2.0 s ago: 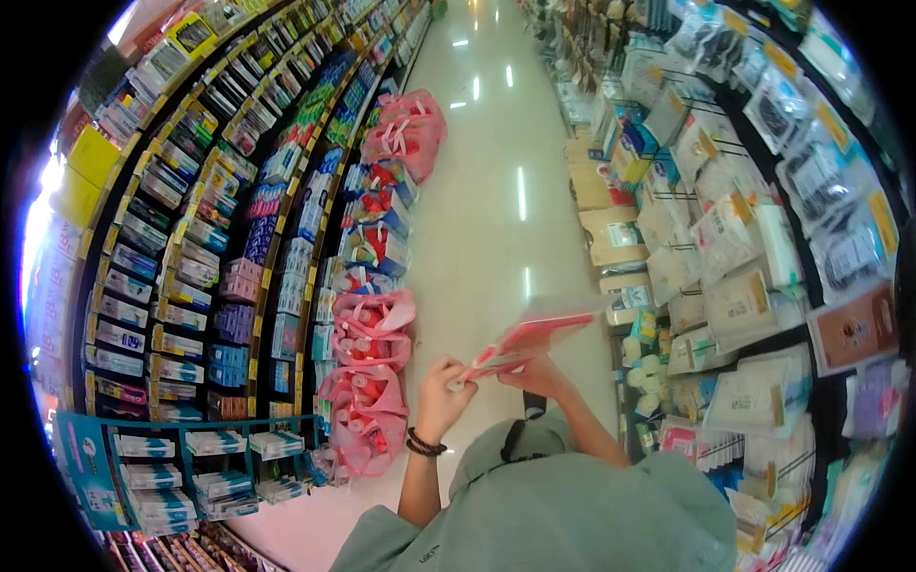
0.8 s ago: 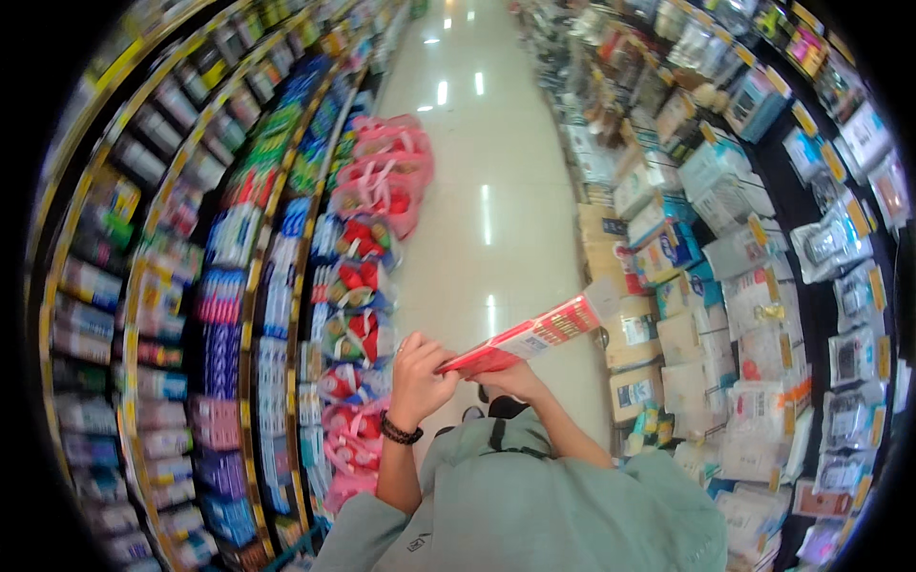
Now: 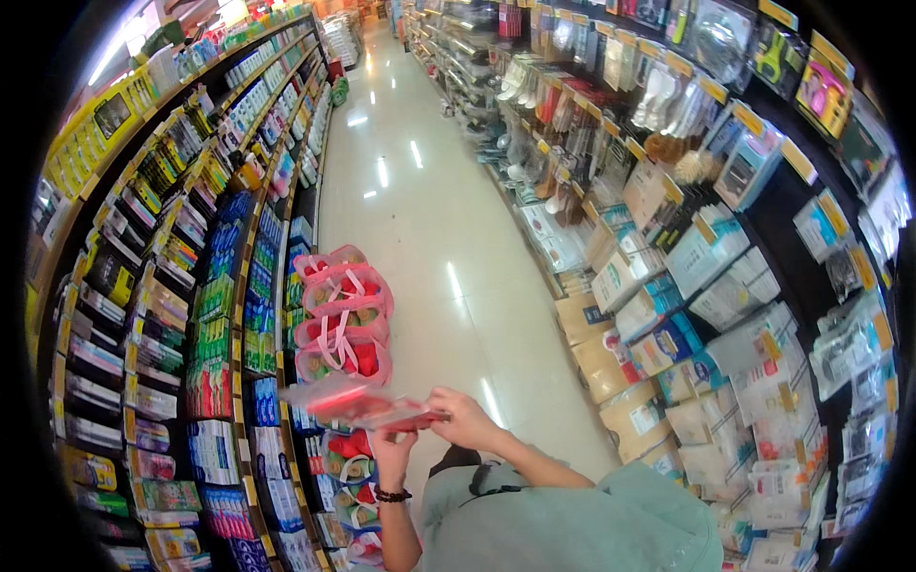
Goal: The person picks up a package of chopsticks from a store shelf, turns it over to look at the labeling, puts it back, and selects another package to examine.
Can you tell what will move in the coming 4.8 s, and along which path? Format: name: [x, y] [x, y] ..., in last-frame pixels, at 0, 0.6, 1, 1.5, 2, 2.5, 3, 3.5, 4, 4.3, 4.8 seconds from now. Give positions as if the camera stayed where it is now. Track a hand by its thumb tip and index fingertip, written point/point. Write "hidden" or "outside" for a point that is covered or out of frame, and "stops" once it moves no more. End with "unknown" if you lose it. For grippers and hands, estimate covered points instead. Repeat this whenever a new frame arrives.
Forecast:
red chopsticks package: [365, 405] [389, 237] [481, 198] [387, 154] [404, 112] [444, 81] [456, 50] [483, 26] [486, 16] stops
left hand: [416, 433]/[411, 423] [393, 280]/[391, 270] [439, 196]/[443, 191] [417, 187]/[418, 182] [415, 137]/[415, 132] [437, 99]/[434, 90] [462, 59]/[451, 45] [486, 39]/[481, 25] [489, 30]/[483, 15] stops
right hand: [435, 423]/[425, 409] [417, 275]/[415, 263] [441, 219]/[444, 214] [412, 162]/[414, 163] [423, 122]/[423, 122] [444, 99]/[446, 100] [458, 71]/[460, 70] [477, 55]/[484, 52] [485, 50]/[489, 48] stops

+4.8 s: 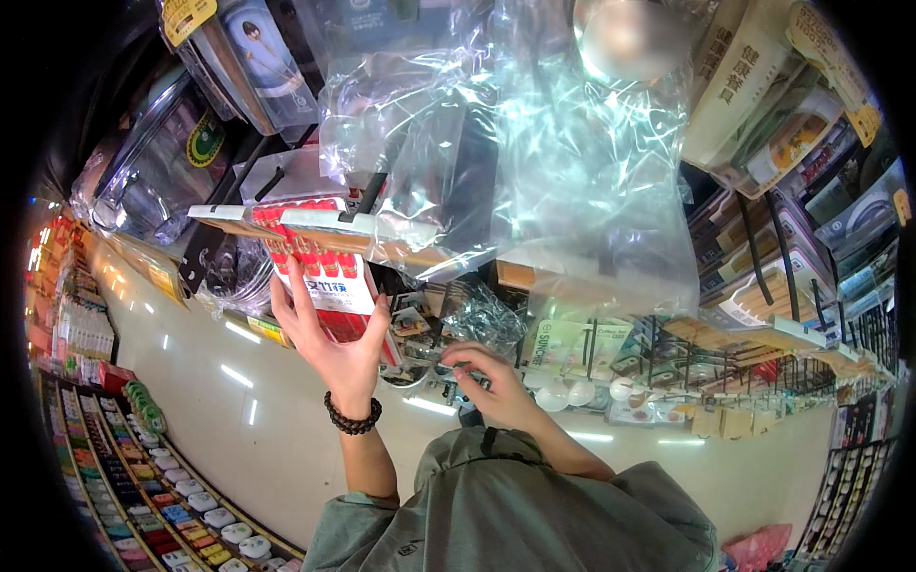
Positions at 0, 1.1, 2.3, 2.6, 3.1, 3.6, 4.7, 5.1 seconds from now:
red chopsticks package: [321, 266] [351, 214] [342, 252] [342, 252] hidden hidden hidden hidden
left hand: [378, 300]/[291, 258] [413, 238]/[309, 211] [493, 424]/[486, 410] [595, 492]/[608, 484] [642, 536]/[656, 527] [720, 555]/[729, 552] [786, 523]/[785, 521] [800, 510]/[799, 509]
right hand: [459, 376]/[446, 360] [460, 154]/[439, 145] [570, 424]/[563, 416] [605, 495]/[604, 481] [651, 558]/[657, 548] outside [783, 542]/[783, 537] [803, 528]/[802, 524]

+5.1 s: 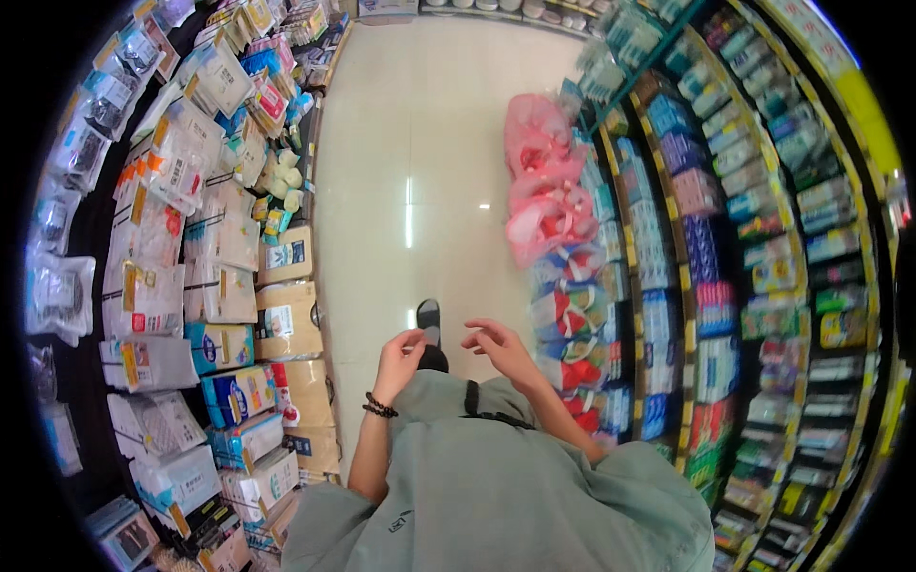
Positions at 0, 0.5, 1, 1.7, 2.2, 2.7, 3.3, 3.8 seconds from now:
left hand: [421, 342]/[421, 332] [428, 173]/[431, 163] [403, 72]/[404, 72] [369, 11]/[366, 10] outside outside outside outside
right hand: [475, 335]/[463, 334] [453, 186]/[443, 189] [436, 72]/[425, 77] [407, 4]/[404, 7] outside outside outside outside

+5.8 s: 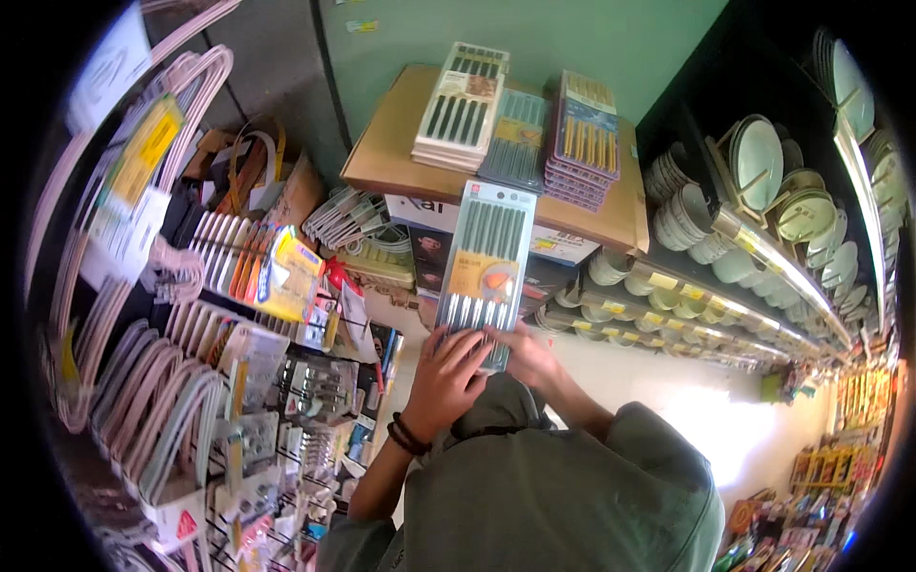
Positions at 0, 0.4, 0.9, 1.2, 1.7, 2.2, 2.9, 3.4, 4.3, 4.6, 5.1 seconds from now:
gray metal chopsticks package with orange label: [487, 272] [384, 433] [462, 556] outside outside outside outside outside hidden hidden hidden
left hand: [480, 368]/[484, 342] [448, 445]/[400, 422] [496, 545]/[454, 538] outside outside outside outside outside unknown
right hand: [492, 327]/[481, 313] [463, 447]/[440, 430] [522, 540]/[498, 538] [535, 570]/outside outside outside outside outside unknown

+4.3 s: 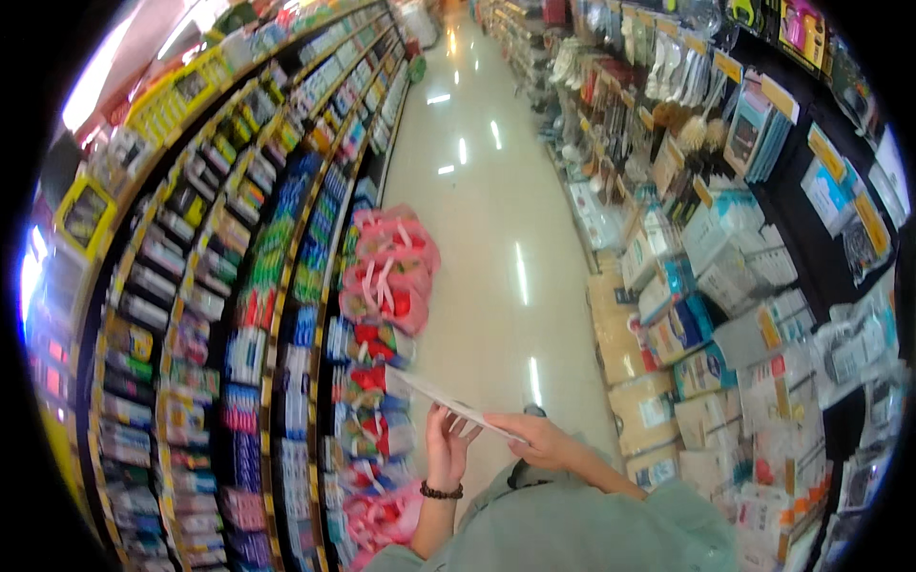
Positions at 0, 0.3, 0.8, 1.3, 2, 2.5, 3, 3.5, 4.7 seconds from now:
gray metal chopsticks package with orange label: [455, 406] [439, 298] [452, 214] [443, 135] [458, 82] [501, 52] [534, 28] [546, 14] [558, 13]
left hand: [442, 410]/[448, 397] [427, 312]/[436, 298] [435, 217]/[452, 212] [428, 142]/[441, 140] [444, 87]/[454, 89] [500, 50]/[491, 40] [531, 28]/[524, 20] [543, 15]/[536, 6] [554, 11]/[551, 1]
right hand: [509, 443]/[491, 417] [488, 339]/[475, 310] [470, 230]/[465, 211] [458, 144]/[455, 131] [472, 88]/[470, 78] [500, 67]/[503, 65] [525, 50]/[531, 49] [538, 36]/[544, 34] [549, 30]/[555, 31]

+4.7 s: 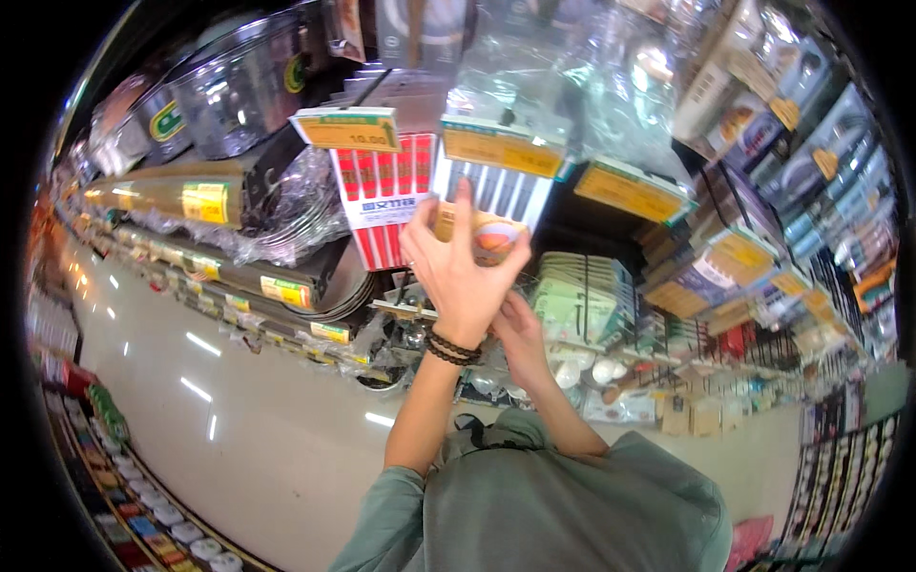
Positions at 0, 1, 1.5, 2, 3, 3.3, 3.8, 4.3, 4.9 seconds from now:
gray metal chopsticks package with orange label: [487, 217] [496, 186] [496, 186] [496, 186] hidden hidden hidden hidden hidden
left hand: [519, 237]/[468, 182] [466, 343]/[469, 331] [486, 430]/[491, 423] [561, 476]/[567, 474] [696, 532]/[697, 532] [735, 507]/[737, 508] [751, 509]/[752, 509] [782, 478]/[783, 477] [807, 459]/[808, 458]
right hand: [493, 309]/[490, 289] [513, 247]/[511, 247] [511, 376]/[502, 368] outside [667, 556]/[665, 556] [715, 531]/[717, 522] [743, 517]/[744, 511] [777, 496]/[780, 491] [801, 469]/[802, 466]

